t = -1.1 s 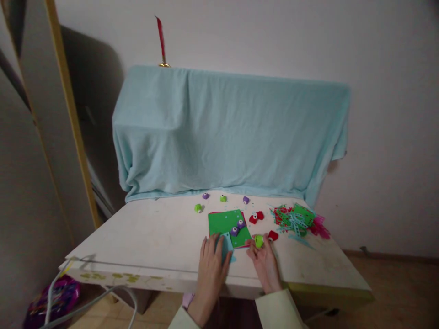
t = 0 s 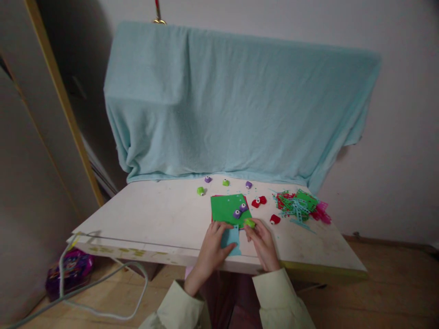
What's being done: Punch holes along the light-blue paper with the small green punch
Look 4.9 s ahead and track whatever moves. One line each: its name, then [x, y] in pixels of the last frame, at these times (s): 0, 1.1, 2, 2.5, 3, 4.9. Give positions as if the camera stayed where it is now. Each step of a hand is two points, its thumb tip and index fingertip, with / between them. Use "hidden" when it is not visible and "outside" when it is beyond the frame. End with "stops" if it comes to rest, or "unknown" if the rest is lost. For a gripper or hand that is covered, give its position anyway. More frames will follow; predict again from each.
light-blue paper sheet: [231, 240] [231, 248] [230, 250] [230, 252] stops
small green craft punch: [250, 223] [243, 229] [239, 234] [240, 234] [240, 236] hidden
left hand: [235, 243]/[234, 230] [229, 230]/[232, 233] [232, 232]/[233, 234] stops
right hand: [248, 227]/[248, 222] [243, 232]/[242, 227] [236, 241]/[238, 234] [237, 239]/[238, 237] [236, 241]/[238, 238] [306, 183]/[307, 189]

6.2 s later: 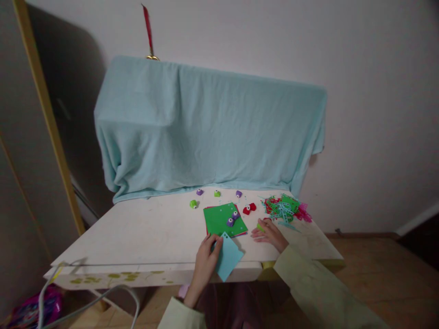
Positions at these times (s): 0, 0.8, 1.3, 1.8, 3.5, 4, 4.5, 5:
small green craft punch: [261, 226] [241, 229] [258, 226] [239, 253] [240, 240] stops
right hand: [260, 220]/[260, 225] [243, 221]/[240, 227] [255, 225]/[254, 221] [235, 255]/[235, 256] [240, 241]/[239, 239] [239, 243]/[239, 241] stops

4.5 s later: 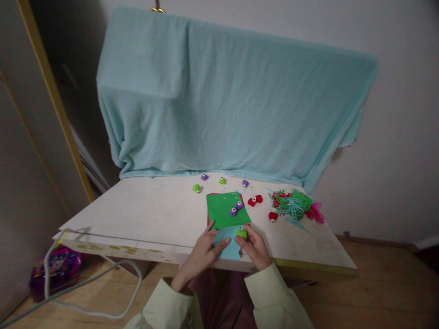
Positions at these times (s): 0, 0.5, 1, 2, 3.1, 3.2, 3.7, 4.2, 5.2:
small green craft punch: [241, 235] [242, 235] [242, 236] [244, 229] [302, 196] [302, 198] [239, 227] [241, 226] [237, 229]
left hand: [230, 240]/[233, 241] [232, 242]/[233, 245] [231, 242]/[233, 244] [225, 234]/[228, 231] stops
right hand: [238, 237]/[238, 235] [239, 237]/[240, 236] [238, 237]/[240, 240] [248, 223]/[241, 228] [303, 188]/[303, 195] [301, 189]/[298, 196] [241, 223]/[240, 232] [243, 223]/[242, 230] [233, 234]/[236, 233]

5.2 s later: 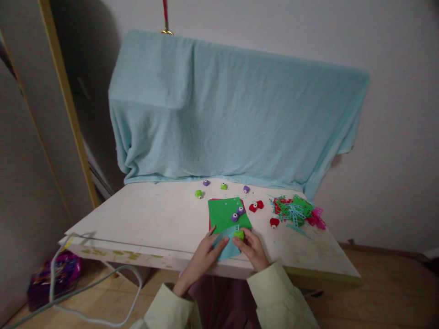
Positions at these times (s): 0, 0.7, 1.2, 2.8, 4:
right hand: [235, 239]/[237, 239] [234, 241]/[237, 241] [233, 242]/[237, 242] [235, 241]/[237, 246] [245, 231]/[240, 234]

